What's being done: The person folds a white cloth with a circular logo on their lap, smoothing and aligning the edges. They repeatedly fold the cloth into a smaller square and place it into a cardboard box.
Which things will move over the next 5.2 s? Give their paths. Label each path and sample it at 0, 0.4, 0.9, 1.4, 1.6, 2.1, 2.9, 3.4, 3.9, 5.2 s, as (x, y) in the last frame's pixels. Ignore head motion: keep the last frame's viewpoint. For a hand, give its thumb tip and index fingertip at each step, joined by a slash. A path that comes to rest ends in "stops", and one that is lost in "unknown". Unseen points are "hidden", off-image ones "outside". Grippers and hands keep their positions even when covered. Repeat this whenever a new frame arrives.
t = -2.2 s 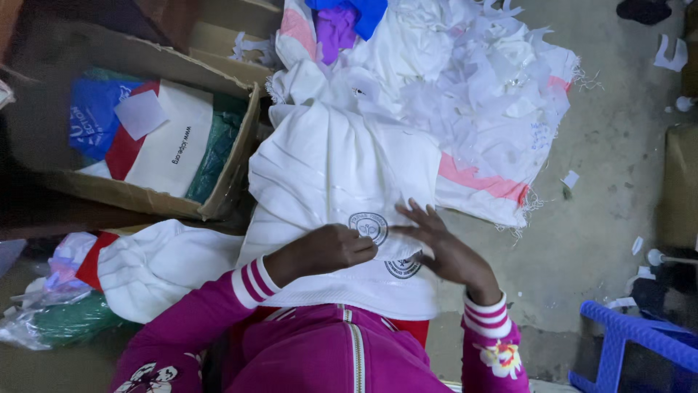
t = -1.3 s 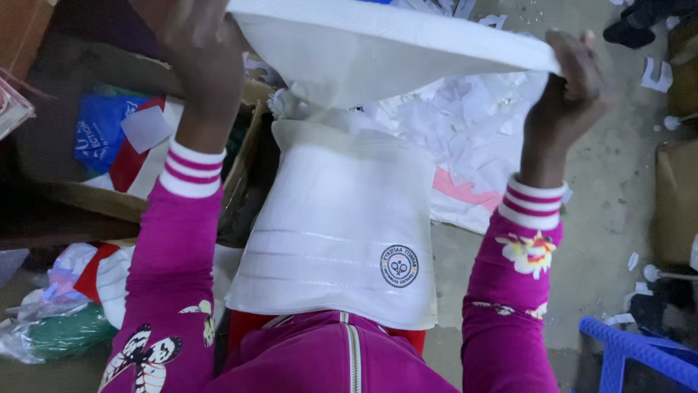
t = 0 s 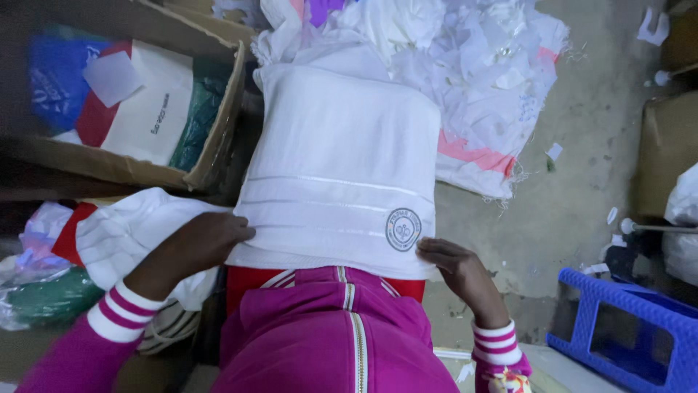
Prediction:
white towels with circular logo: (340, 175) (343, 173) (346, 171) (349, 173) (348, 172) (347, 162) stops
left hand: (240, 245)/(243, 249) (287, 260)/(289, 258) (320, 275)/(316, 262) (260, 254)/(274, 245) (253, 246)/(255, 237) (317, 251)/(309, 238) (299, 272)/(299, 264) (298, 252)/(301, 250) (296, 247)/(310, 232) (297, 252)/(308, 234)
right hand: (435, 269)/(419, 262) (400, 270)/(401, 266) (380, 283)/(390, 267) (404, 275)/(401, 255) (417, 271)/(407, 253) (326, 258)/(328, 235) (326, 259)/(329, 235) (327, 259)/(329, 236) (326, 260)/(329, 235) (325, 263)/(325, 245)

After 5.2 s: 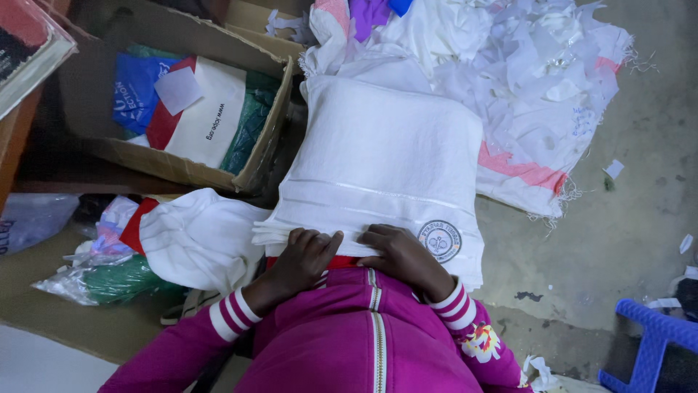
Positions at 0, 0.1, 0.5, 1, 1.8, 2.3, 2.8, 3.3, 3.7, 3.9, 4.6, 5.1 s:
white towels with circular logo: (384, 175) (384, 175) (383, 178) (382, 181) (385, 239) (386, 215) (387, 194) (395, 135) (387, 152) (391, 142) (377, 134) (370, 151)
left hand: (329, 257)/(341, 241) (331, 260)/(341, 245) (298, 258)/(310, 245) (275, 239)/(279, 217) (224, 322)/(218, 297) (242, 250)/(238, 223) (276, 177)/(268, 154) (333, 20)/(321, 22) (335, 98)/(328, 75) (359, 112)/(386, 84) (369, 62)/(373, 62) (345, 97)/(349, 102)
right hand: (356, 270)/(357, 253) (356, 270)/(357, 253) (395, 281)/(391, 265) (463, 283)/(475, 262) (572, 376)/(547, 354) (587, 324)/(575, 301) (557, 238)/(558, 227) (531, 74)/(534, 72) (493, 112)/(489, 117) (452, 114)/(474, 60) (385, 71)/(380, 61) (402, 126)/(395, 125)

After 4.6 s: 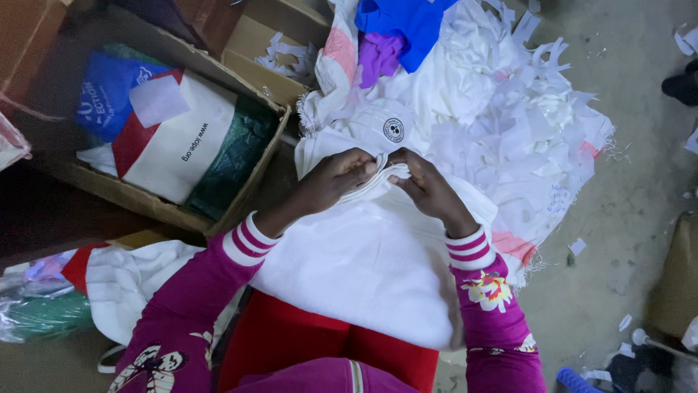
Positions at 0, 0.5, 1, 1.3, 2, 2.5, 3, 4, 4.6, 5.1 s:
white towels with circular logo: (371, 251) (360, 254) (359, 252) (369, 257) (377, 268) (384, 268) (387, 268) (385, 273) (393, 274) (389, 266)
left hand: (376, 178)/(379, 170) (342, 187)/(345, 190) (354, 179)/(352, 149) (365, 215)/(389, 196) (400, 238)/(397, 225) (410, 233)/(405, 228) (402, 218)/(401, 218) (420, 256)/(411, 223) (410, 226)/(415, 221) (386, 205)/(392, 214)
right hand: (389, 183)/(386, 171) (398, 240)/(390, 233) (399, 236)/(392, 229) (398, 236)/(391, 224) (405, 262)/(396, 250) (402, 260)/(399, 254) (401, 258)/(400, 250) (398, 259)/(397, 258) stops

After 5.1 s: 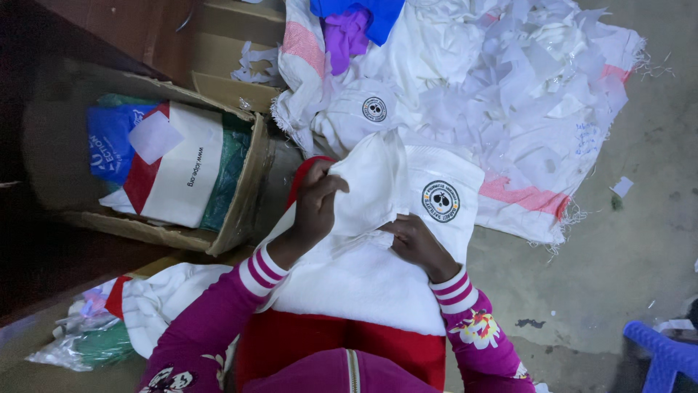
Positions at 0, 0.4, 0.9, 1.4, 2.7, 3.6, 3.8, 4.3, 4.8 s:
left hand: (342, 190)/(350, 198) (373, 233)/(378, 214) (356, 197)/(350, 193) (360, 192)/(369, 180) (366, 197)/(378, 196) (368, 196)/(365, 177) (362, 186)/(346, 169) (377, 215)/(378, 196) (375, 223)/(387, 198)
right hand: (382, 243)/(377, 239) (378, 243)/(374, 240) (375, 242)/(363, 233) (376, 245)/(365, 236) (383, 234)/(372, 225) (386, 222)/(386, 215) (388, 228)/(388, 221) (395, 222)/(396, 227) (397, 221)/(395, 221)

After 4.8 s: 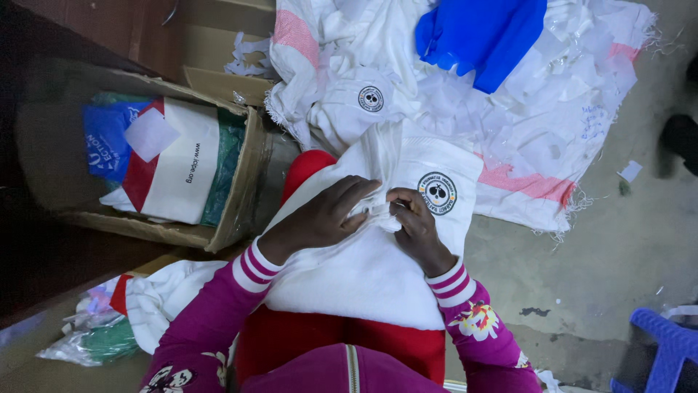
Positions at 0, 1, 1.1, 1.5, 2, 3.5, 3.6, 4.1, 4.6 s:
white towels with circular logo: (365, 249) (357, 249) (354, 248) (356, 218) (388, 270) (385, 250) (397, 246) (400, 162) (371, 171)
left hand: (369, 219)/(380, 193) (354, 208)/(359, 190) (349, 202)/(348, 180) (252, 196)/(253, 190) (251, 223)/(252, 206) (259, 253)/(255, 269) (258, 282)/(250, 294) (226, 157)/(226, 165) (251, 250)/(254, 253)
right hand: (393, 215)/(391, 215) (379, 219)/(380, 214) (379, 205)/(376, 206) (451, 146)/(462, 152) (556, 332)/(567, 323) (539, 262)/(545, 247) (584, 265)/(598, 222) (628, 119)/(682, 67) (516, 251)/(515, 249)

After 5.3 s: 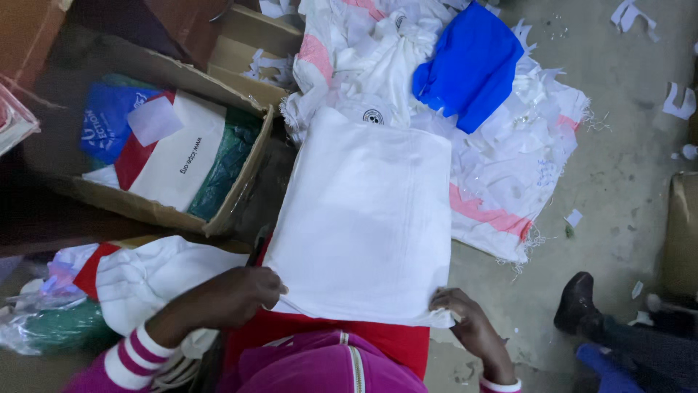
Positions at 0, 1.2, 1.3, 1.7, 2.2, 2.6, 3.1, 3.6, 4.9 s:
white towels with circular logo: (365, 218) (363, 218) (360, 219) (362, 241) (376, 217) (370, 215) (372, 219) (364, 219) outside
left hand: (264, 304)/(266, 315) (283, 242)/(303, 229) (280, 253)/(299, 237) (271, 256)/(290, 240) (290, 196)/(297, 191) (281, 228)/(283, 200) (286, 214)/(277, 218) (328, 200)/(299, 171) outside
right hand: (445, 323)/(430, 314) (440, 273)/(430, 249) (436, 270)/(430, 249) (451, 285)/(442, 274) (443, 247)/(457, 234) (459, 295)/(448, 250) (448, 278)/(453, 268) (406, 224)/(433, 206) outside

